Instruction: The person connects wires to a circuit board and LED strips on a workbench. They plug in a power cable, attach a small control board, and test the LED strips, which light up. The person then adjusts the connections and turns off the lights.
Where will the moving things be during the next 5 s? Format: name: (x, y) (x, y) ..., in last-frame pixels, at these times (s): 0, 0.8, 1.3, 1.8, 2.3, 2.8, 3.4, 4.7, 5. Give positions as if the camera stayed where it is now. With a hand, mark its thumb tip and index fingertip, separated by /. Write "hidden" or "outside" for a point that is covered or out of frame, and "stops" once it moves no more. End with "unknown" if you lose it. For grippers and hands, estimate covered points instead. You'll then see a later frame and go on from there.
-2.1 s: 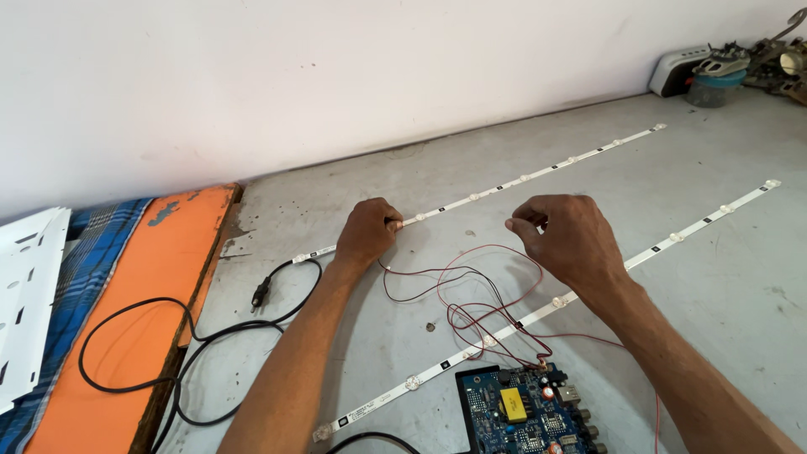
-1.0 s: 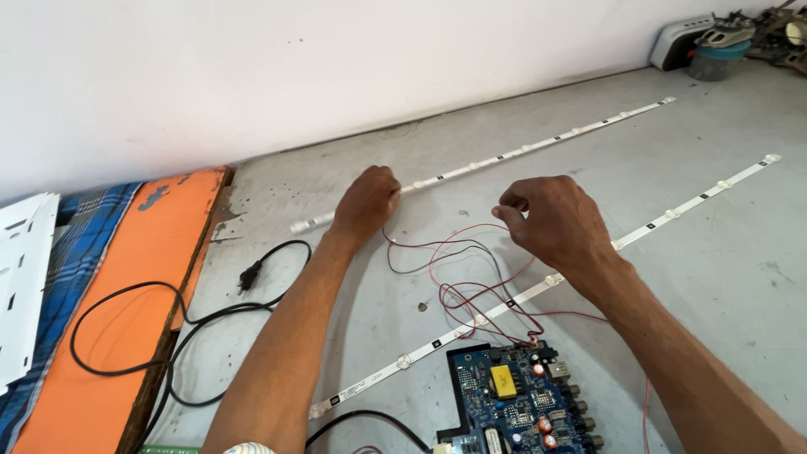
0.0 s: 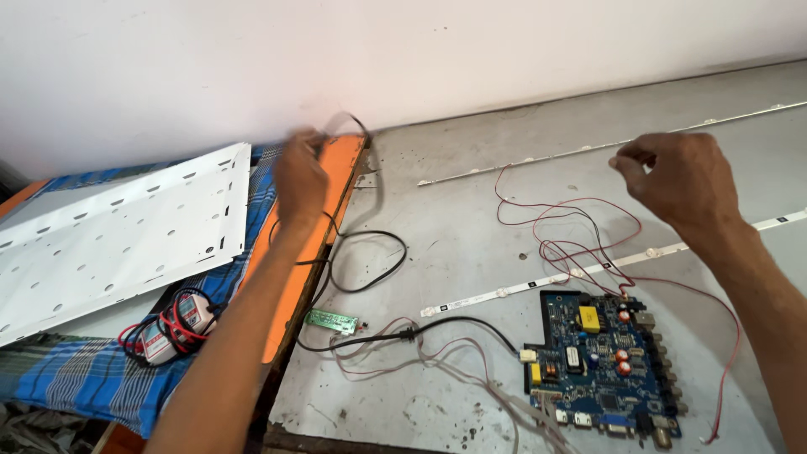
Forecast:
black power cable with plug: (334, 246) (297, 289) (298, 281) (302, 277) (292, 276) (238, 285) (252, 289) (251, 365) (266, 399)
small green and yellow control board with ribbon cable: (332, 322) (332, 322) (332, 322) (332, 322) (332, 322) (332, 322) outside (411, 285) (411, 285)
left hand: (308, 142)/(314, 127) (167, 249)/(172, 227) (176, 239)/(184, 227) (59, 220)/(68, 200) outside/(10, 258) outside outside outside outside
right hand: (618, 162)/(621, 158) (399, 425)/(395, 391) (391, 377)/(385, 363) (339, 329)/(337, 325) (334, 392)/(323, 335) (328, 406)/(322, 368) outside outside outside

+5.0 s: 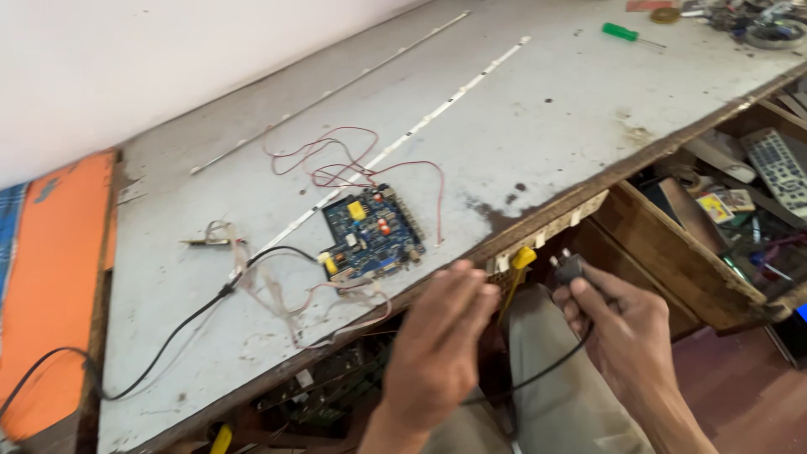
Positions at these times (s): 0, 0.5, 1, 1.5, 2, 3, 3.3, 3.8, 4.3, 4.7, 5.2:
black power cable with plug: (91, 366) (125, 339) (125, 338) (131, 338) (106, 330) (114, 349) stops
small green and yellow control board with ribbon cable: (208, 241) (208, 241) (208, 241) (208, 241) (208, 241) (208, 241) (208, 241) (237, 237) (223, 191) (237, 183) (280, 144)
thin red wire with white connector: (436, 166) (436, 166) (436, 166) (436, 166) (436, 166) (436, 166) (436, 166) (436, 166) (436, 166) (437, 158) (408, 146)
left hand: (476, 315)/(491, 287) (373, 333)/(379, 316) (376, 343)/(381, 325) (369, 356)/(375, 337) (344, 331)/(349, 318) (188, 265)/(148, 231) (187, 255)/(145, 221) (231, 251)/(227, 226) (221, 201)/(215, 187) (236, 196)/(226, 176) (281, 156)/(268, 131)
right hand: (581, 287)/(571, 271) (579, 248)/(571, 245) (577, 246)/(571, 243) (575, 237)/(570, 234) (573, 240)/(571, 234) (571, 251)/(560, 254) (574, 250)/(562, 252) (561, 247)/(554, 248) (465, 168)/(457, 162) (469, 168)/(447, 172) (314, 159)/(299, 130)

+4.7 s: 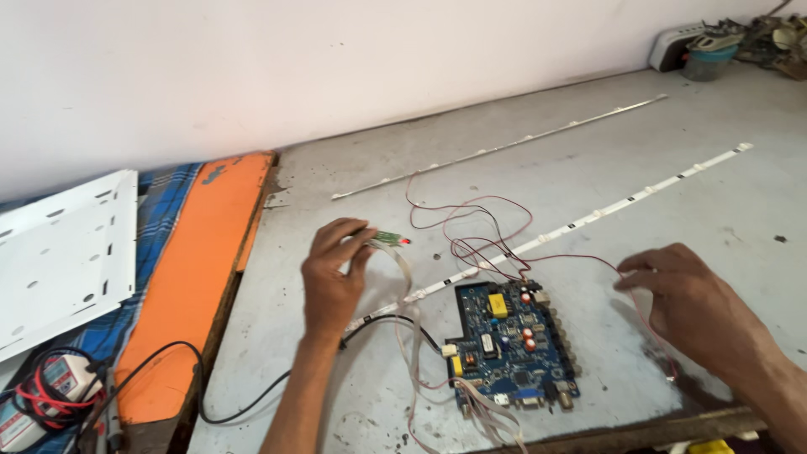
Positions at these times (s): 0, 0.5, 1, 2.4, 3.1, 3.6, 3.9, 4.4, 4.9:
small green and yellow control board with ribbon cable: (381, 237) (444, 210) (458, 209) (452, 225) (460, 230) (412, 219) (411, 222) (408, 222) (404, 223)
left hand: (375, 249)/(373, 227) (438, 221)/(438, 194) (422, 219)/(408, 186) (424, 234)/(420, 216) (434, 248)/(431, 223) (383, 233)/(378, 208) (380, 234)/(375, 208) (378, 233)/(373, 209) (373, 233)/(368, 207)
right hand: (660, 296)/(623, 288) (475, 236)/(465, 196) (501, 215)/(494, 214) (486, 238)/(484, 195) (488, 237)/(486, 198) (532, 180)/(526, 163) (562, 162)/(547, 157) (573, 155)/(556, 154) (582, 149)/(563, 151)

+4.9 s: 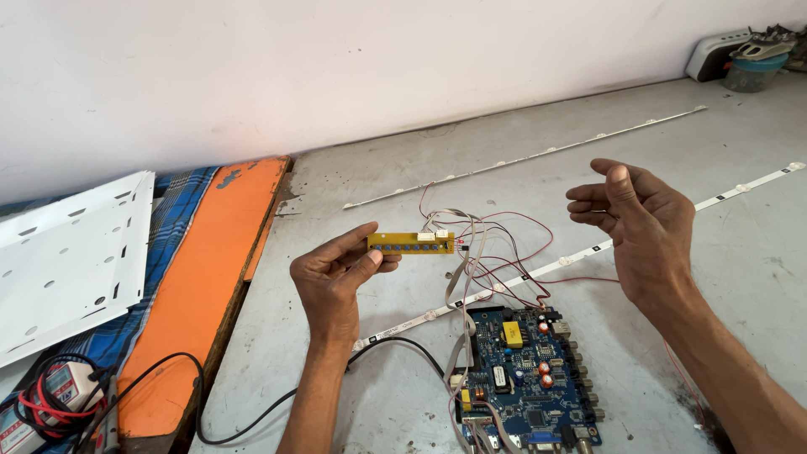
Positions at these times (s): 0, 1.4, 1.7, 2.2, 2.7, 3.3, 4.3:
white LED strip: (526, 158) (526, 158) (526, 158) (526, 158) (523, 152) (527, 134) (523, 145)
white LED strip: (595, 247) (593, 248) (590, 247) (592, 249) (591, 248) (592, 230) (604, 230)
small green and yellow control board with ribbon cable: (411, 243) (362, 284) stops
left hand: (377, 252)/(374, 224) (469, 295)/(469, 285) (475, 296)/(476, 290) (476, 298)/(476, 291) (415, 183)/(419, 172) (441, 164)/(432, 154) (372, 262)/(369, 229)
right hand: (618, 170)/(594, 168) (564, 259)/(562, 253) (563, 257)/(563, 251) (564, 260)/(564, 255) (559, 258)/(559, 251) (556, 241)/(558, 232) (575, 246)/(576, 235)

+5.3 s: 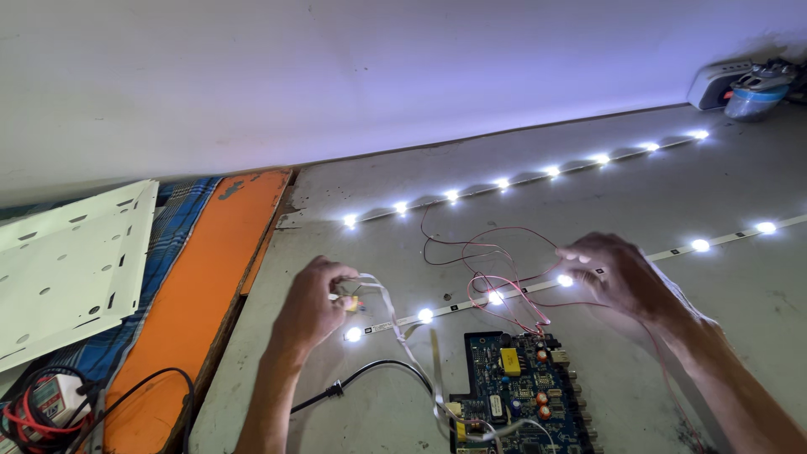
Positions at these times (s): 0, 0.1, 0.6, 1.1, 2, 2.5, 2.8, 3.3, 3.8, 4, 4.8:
white LED strip: (528, 179) (528, 179) (528, 179) (525, 170) (516, 170) (507, 190) stops
small green and yellow control board with ribbon cable: (345, 300) (329, 302) (339, 312) (339, 312) (339, 312) (339, 312) (339, 312) (324, 299) (360, 294) stops
left hand: (351, 299)/(355, 276) (331, 299)/(341, 281) (397, 228)/(395, 209) (424, 189)/(429, 191) (418, 203)/(407, 168) (327, 230)/(308, 185) (213, 233)/(272, 185) (319, 311)/(329, 284) (278, 242)/(288, 228) (265, 243)/(266, 224) (277, 244)/(279, 225)
right hand: (565, 275)/(557, 260) (582, 251)/(582, 239) (586, 240)/(590, 228) (589, 224)/(592, 214) (566, 277)/(558, 258) (603, 214)/(605, 179) (664, 188)/(656, 181) (682, 202)/(663, 201) (711, 204)/(665, 213) (723, 203)/(679, 212) (587, 253)/(596, 244)

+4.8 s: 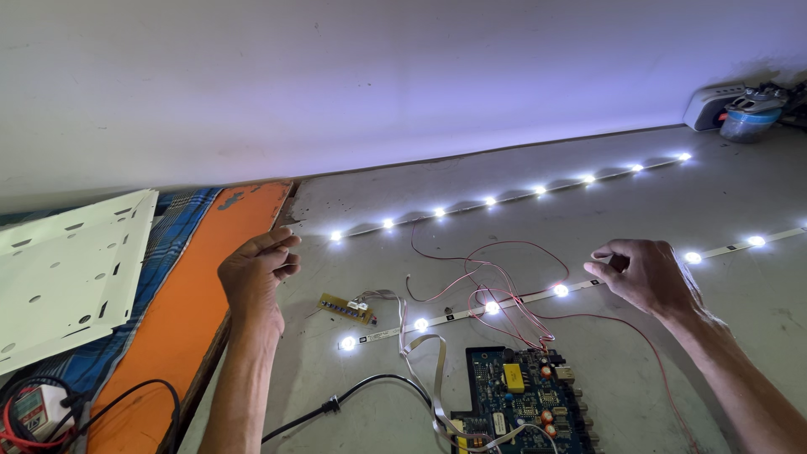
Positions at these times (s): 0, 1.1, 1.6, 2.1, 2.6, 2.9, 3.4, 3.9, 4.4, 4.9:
small green and yellow control board with ribbon cable: (347, 309) (347, 309) (347, 309) (347, 309) (347, 309) (347, 309) (347, 309) (347, 309) (347, 309) (368, 304)
left hand: (284, 251)/(287, 233) (400, 236)/(382, 240) (394, 249)/(374, 225) (376, 286)/(364, 262) (375, 296)/(367, 269) (377, 296)/(375, 270) (381, 277)/(369, 243) (235, 256)/(242, 243) (349, 281)/(337, 252) (367, 308)/(362, 295)
right hand: (591, 271)/(600, 262) (602, 251)/(601, 247) (582, 300)/(577, 273) (567, 280)/(569, 276) (564, 282)/(569, 274) (555, 295)/(553, 280) (576, 255)/(579, 253) (763, 226)/(705, 228) (743, 229)/(699, 231) (733, 221)/(690, 231)

